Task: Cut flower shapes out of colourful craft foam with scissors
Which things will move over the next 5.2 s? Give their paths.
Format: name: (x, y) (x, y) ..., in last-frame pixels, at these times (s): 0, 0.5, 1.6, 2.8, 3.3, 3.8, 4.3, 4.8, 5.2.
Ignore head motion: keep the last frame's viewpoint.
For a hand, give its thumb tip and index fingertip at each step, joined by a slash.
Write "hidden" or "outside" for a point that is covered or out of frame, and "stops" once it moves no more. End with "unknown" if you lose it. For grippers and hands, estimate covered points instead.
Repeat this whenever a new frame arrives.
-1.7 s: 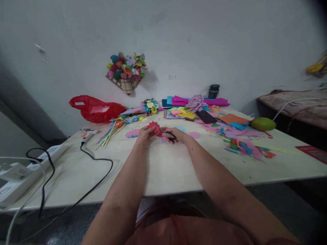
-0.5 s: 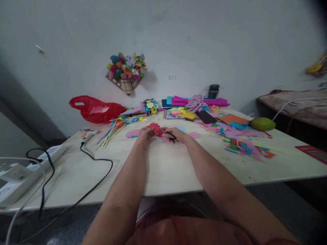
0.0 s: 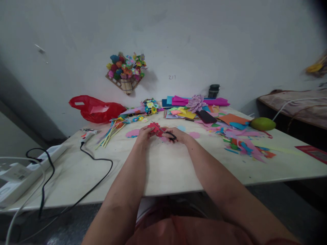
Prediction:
right hand: (161, 135)/(166, 138) (161, 135)/(166, 139) (161, 135)/(165, 137) (161, 132)/(161, 134) (161, 133)/(161, 134) (160, 134)/(163, 135) stops

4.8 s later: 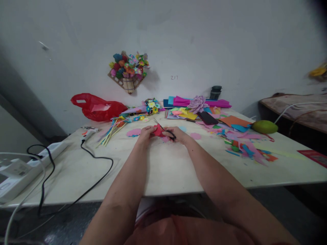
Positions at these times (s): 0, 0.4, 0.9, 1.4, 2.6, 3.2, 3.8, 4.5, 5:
black-handled scissors: (165, 131) (165, 131) (165, 131) (165, 132) (167, 126) (168, 124) (168, 127) (167, 130) (167, 130)
left hand: (159, 128)/(154, 130) (158, 127)/(154, 129) (156, 127)/(154, 127) (155, 126)/(154, 126) (164, 129)/(162, 130) (163, 130)/(162, 129) (159, 126)/(157, 127) stops
right hand: (161, 134)/(165, 136) (160, 134)/(164, 136) (160, 135)/(165, 137) (160, 136)/(166, 137) (161, 131)/(165, 127) (162, 132)/(165, 126) (164, 130)/(166, 132) (163, 133)/(167, 136) (163, 134)/(167, 137)

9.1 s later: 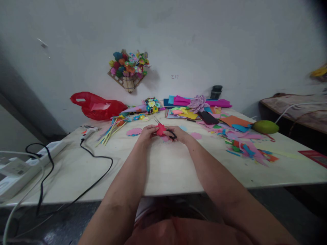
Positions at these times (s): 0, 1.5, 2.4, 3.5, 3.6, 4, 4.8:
black-handled scissors: (166, 130) (166, 130) (171, 124) (170, 125) (169, 125) (171, 124) (172, 122)
right hand: (162, 133)/(164, 135) (162, 134)/(164, 135) (165, 129)/(167, 124) (165, 127)/(167, 128) (165, 128)/(167, 131) (166, 129)/(168, 124) (166, 125)/(169, 122)

